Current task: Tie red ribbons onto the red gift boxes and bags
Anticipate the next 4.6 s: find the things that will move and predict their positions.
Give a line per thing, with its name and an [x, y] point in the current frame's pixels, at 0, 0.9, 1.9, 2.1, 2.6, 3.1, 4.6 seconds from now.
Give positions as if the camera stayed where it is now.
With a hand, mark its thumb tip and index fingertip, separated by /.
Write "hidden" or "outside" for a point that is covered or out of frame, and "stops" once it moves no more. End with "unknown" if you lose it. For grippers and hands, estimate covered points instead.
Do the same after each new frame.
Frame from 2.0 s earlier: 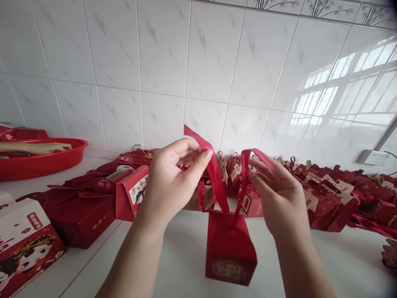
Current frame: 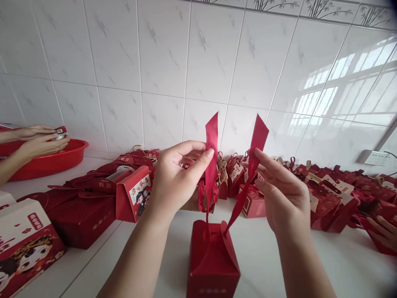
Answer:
small red gift box: [213, 262] [213, 258] [214, 255] [214, 255] [214, 254] [210, 256] [215, 255]
red satin ribbon: [211, 186] [214, 185] [216, 181] [216, 179] [215, 182] [214, 182] [232, 177]
left hand: [215, 152]/[215, 153] [217, 153]/[218, 153] [221, 155]/[221, 156] [221, 156]/[222, 158] [220, 155]/[220, 155] [219, 155]/[219, 153] [237, 171]/[239, 170]
right hand: [258, 179]/[259, 152] [252, 176]/[254, 153] [248, 175]/[246, 155] [248, 175]/[245, 158] [251, 172]/[248, 158] [252, 171]/[248, 158] [242, 178]/[236, 166]

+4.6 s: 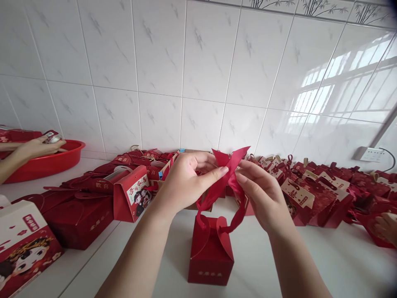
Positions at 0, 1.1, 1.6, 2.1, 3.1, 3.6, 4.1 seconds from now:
small red gift box: [210, 252] [211, 252] [211, 253] [214, 256] [218, 251] [219, 259] [222, 267]
red satin ribbon: [228, 175] [224, 189] [226, 191] [217, 215] [221, 230] [220, 238] [223, 246]
left hand: [232, 169]/[235, 168] [227, 172]/[225, 164] [237, 169]/[233, 174] [171, 198]/[175, 191] [210, 222]/[197, 235] [209, 227]/[190, 237] [208, 234]/[191, 244]
right hand: [237, 176]/[231, 164] [236, 191]/[228, 190] [236, 188]/[227, 187] [284, 217]/[285, 224] [229, 221]/[240, 237] [236, 242]/[251, 250] [245, 246]/[251, 259]

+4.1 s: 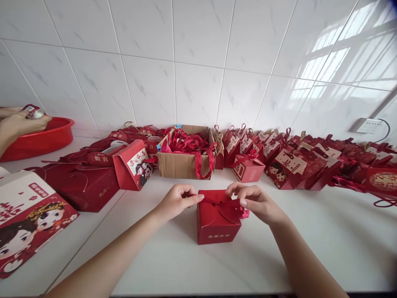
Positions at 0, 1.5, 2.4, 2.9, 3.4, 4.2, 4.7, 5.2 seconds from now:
small red gift box: [218, 218] [223, 223] [221, 226] [219, 226] [217, 221] [215, 220] [207, 232] [206, 233]
red satin ribbon: [218, 203] [217, 190] [220, 197] [216, 199] [215, 199] [216, 191] [213, 208] [213, 211]
left hand: [205, 195]/[190, 204] [217, 195]/[213, 198] [216, 196]/[211, 194] [220, 204]/[214, 203] [211, 197]/[212, 201] [212, 202]/[212, 200] [210, 209]/[211, 210] [208, 204]/[209, 209]
right hand: [238, 201]/[242, 211] [219, 193]/[216, 196] [222, 194]/[228, 189] [223, 196]/[215, 194] [219, 200]/[216, 202] [216, 196]/[208, 202] [223, 196]/[225, 193] [219, 201]/[212, 190]

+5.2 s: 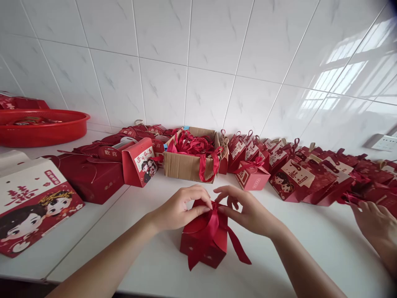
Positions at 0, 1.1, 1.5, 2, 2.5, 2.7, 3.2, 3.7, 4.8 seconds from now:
small red gift box: [205, 237] [207, 229] [206, 228] [206, 228] [206, 230] [206, 230] [206, 230] [209, 230] [206, 222]
red satin ribbon: [214, 215] [208, 220] [207, 219] [209, 220] [212, 211] [212, 211] [212, 212] [214, 210] [209, 202]
left hand: [210, 208]/[210, 213] [201, 207]/[201, 209] [205, 203]/[201, 211] [210, 198]/[200, 210] [211, 208]/[187, 205] [211, 209]/[187, 204] [213, 209]/[187, 206] [213, 209]/[190, 207] [211, 206]/[204, 206]
right hand: [221, 206]/[215, 194] [222, 218]/[204, 229] [221, 217]/[203, 228] [226, 213]/[208, 219] [232, 202]/[228, 203] [233, 200]/[230, 199] [222, 202]/[226, 206] [230, 197]/[232, 200] [227, 214]/[226, 218]

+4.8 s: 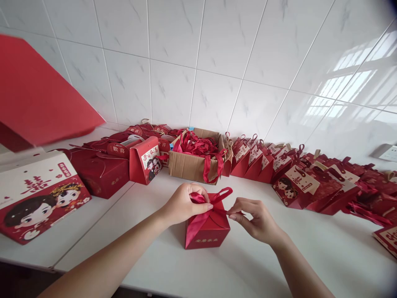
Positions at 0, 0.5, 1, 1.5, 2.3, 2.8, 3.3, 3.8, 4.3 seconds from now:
small red gift box: [207, 223] [208, 234] [210, 234] [361, 222] stops
red satin ribbon: [211, 204] [214, 211] [214, 212] [390, 215] [390, 215] [390, 215] hidden hidden hidden
plain red gift bag: [40, 95] [40, 95] [40, 95] [40, 95] [40, 95] [40, 95] [120, 192] [230, 141] [247, 124]
left hand: [215, 206]/[208, 206] [219, 211]/[209, 211] [218, 217]/[201, 212] [195, 174]/[197, 184] [198, 194]/[202, 182] [136, 174]/[81, 158] [110, 154]/[105, 155] [218, 97]/[224, 93] [203, 128]/[204, 136]
right hand: [230, 216]/[229, 220] [228, 203]/[227, 185] [234, 204]/[235, 186] [222, 262]/[226, 188] [300, 238]/[346, 240] [305, 243]/[338, 241] [303, 208]/[310, 189] [257, 120]/[286, 91] [265, 123]/[275, 129]

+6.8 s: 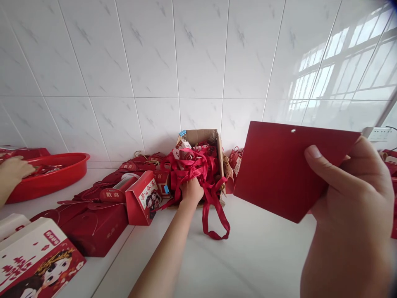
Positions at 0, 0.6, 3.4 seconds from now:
plain red gift bag: [288, 170] [286, 170] [278, 202]
bunch of red ribbons: [195, 172] [190, 166] [192, 170]
open cardboard box: [202, 161] [197, 185] [197, 185]
left hand: [199, 184]/[200, 171] [183, 150]/[187, 157] [220, 160]/[220, 159]
right hand: [306, 148]/[321, 141] [303, 147]/[319, 143] [285, 152]/[277, 147]

